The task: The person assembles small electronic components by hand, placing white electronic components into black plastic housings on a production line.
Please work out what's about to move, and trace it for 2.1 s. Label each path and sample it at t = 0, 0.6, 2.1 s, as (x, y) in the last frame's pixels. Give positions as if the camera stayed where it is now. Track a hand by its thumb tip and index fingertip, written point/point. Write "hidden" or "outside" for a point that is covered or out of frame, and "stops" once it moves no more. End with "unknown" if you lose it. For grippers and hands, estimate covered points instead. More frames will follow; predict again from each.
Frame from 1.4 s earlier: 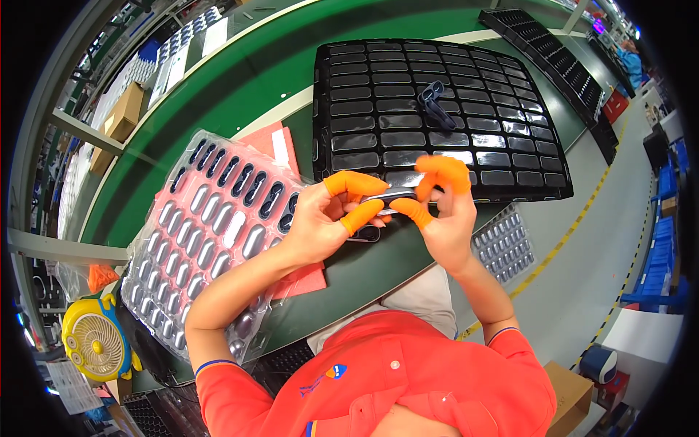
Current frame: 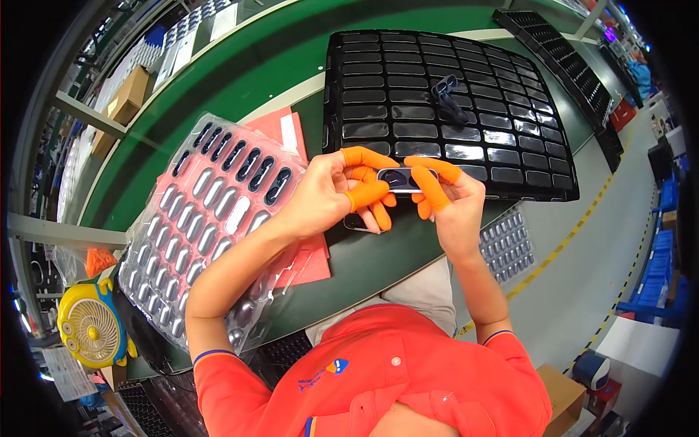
oval black and silver plastic housing: (405, 179) (407, 208) (452, 113)
left hand: (386, 186)/(393, 171) (382, 194)/(390, 169) (190, 194)/(181, 183)
right hand: (418, 172)/(413, 161) (412, 189)/(393, 199) (446, 124)/(455, 103)

